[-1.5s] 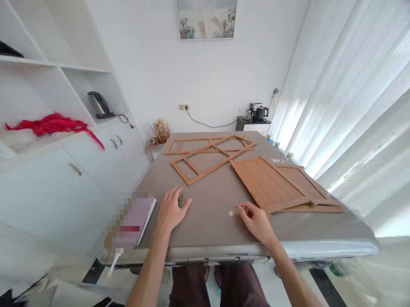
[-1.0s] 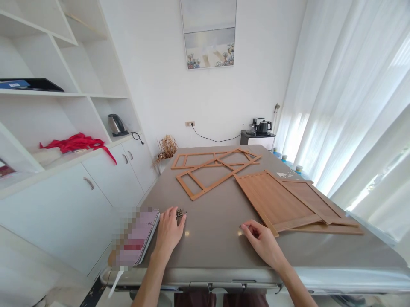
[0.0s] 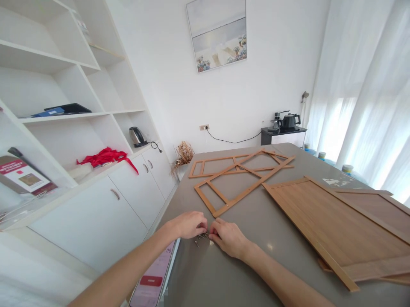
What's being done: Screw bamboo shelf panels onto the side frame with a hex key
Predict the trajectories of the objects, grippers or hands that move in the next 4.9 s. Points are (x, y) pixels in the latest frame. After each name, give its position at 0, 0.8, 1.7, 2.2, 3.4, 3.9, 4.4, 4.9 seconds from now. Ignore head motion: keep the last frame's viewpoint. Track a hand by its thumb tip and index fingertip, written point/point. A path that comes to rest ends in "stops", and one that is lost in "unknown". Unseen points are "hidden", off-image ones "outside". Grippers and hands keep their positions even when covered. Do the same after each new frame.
left hand: (204, 229)/(205, 232) (206, 226)/(207, 228) (180, 218)/(179, 216) (169, 226)/(172, 223) (171, 225)/(174, 223) (180, 212)/(182, 209) (191, 230)/(195, 228) (181, 220)/(186, 221)
right hand: (212, 235)/(212, 235) (219, 233)/(219, 229) (194, 222)/(190, 224) (183, 223)/(178, 223) (209, 228)/(206, 225) (212, 231)/(210, 232) (219, 226)/(213, 228) (195, 222)/(191, 220)

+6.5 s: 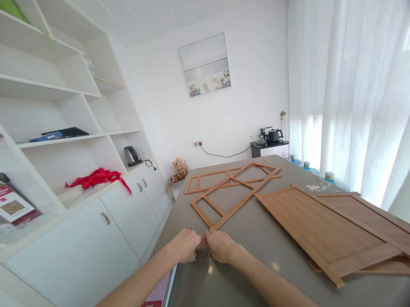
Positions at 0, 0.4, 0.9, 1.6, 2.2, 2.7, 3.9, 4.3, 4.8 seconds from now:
left hand: (192, 253)/(197, 251) (191, 253)/(196, 253) (190, 244)/(197, 241) (169, 234)/(174, 234) (167, 233)/(176, 229) (191, 253)/(193, 250) (180, 233)/(183, 230) (185, 243)/(188, 241) (195, 263)/(197, 260)
right hand: (211, 246)/(208, 243) (215, 245)/(208, 240) (212, 245)/(207, 242) (188, 233)/(184, 233) (182, 233)/(177, 232) (209, 255)/(204, 255) (190, 232)/(188, 230) (200, 251)/(198, 250) (204, 260)/(204, 260)

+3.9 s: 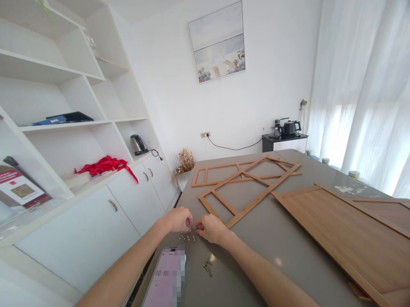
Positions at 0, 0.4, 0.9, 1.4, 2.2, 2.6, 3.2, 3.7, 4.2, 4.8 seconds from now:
small metal screws: (208, 265) (210, 263) (210, 262) (211, 262) (188, 231) stops
metal screw: hidden hidden hidden hidden (229, 259) (229, 259) (225, 257) (199, 216) (196, 221) hidden
left hand: (188, 231)/(191, 227) (194, 246)/(197, 242) (206, 269)/(208, 266) (202, 269)/(207, 269) (184, 222)/(184, 222) (183, 224)/(185, 224) (182, 222)/(185, 220) (180, 223)/(183, 222) (179, 225)/(184, 221) (191, 213)/(194, 211)
right hand: (199, 231)/(196, 228) (212, 256)/(209, 254) (216, 267)/(216, 265) (219, 247)/(216, 246) (194, 227)/(195, 224) (202, 222)/(196, 218) (234, 262)/(230, 264) (203, 217)/(199, 218) (201, 220)/(196, 220) (220, 270)/(219, 275)

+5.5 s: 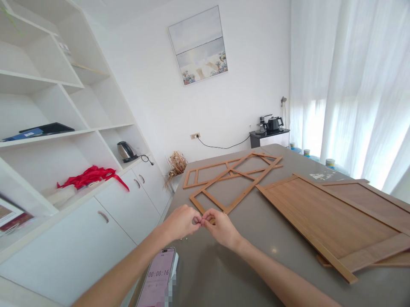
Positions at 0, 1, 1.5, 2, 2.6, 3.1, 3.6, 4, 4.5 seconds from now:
bamboo side frame: (236, 182) (236, 182) (236, 182) (233, 186) (237, 151) (230, 157) (231, 171) (236, 173) (239, 175)
metal screw: (201, 221) (181, 220) hidden hidden hidden hidden hidden hidden hidden
left hand: (199, 224)/(197, 231) (179, 222)/(182, 223) (182, 205)/(185, 197) (238, 197)/(228, 192) (235, 157)/(229, 163) (226, 155)/(216, 161) (224, 177)/(223, 177) (232, 181)/(226, 179) (234, 186)/(229, 186)
right hand: (203, 221)/(202, 222) (215, 224)/(211, 224) (217, 237)/(214, 237) (241, 215)/(238, 212) (246, 204)/(246, 208) (247, 199)/(242, 211) (236, 208)/(234, 222) (247, 200)/(245, 209) (244, 203)/(242, 211)

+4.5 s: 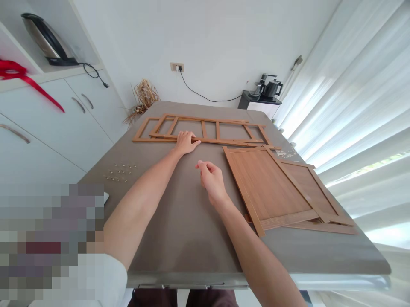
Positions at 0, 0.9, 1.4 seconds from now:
bamboo side frame: (210, 132) (208, 123) (212, 112)
left hand: (199, 142)/(195, 140) (201, 127)/(197, 127) (199, 103)/(194, 105)

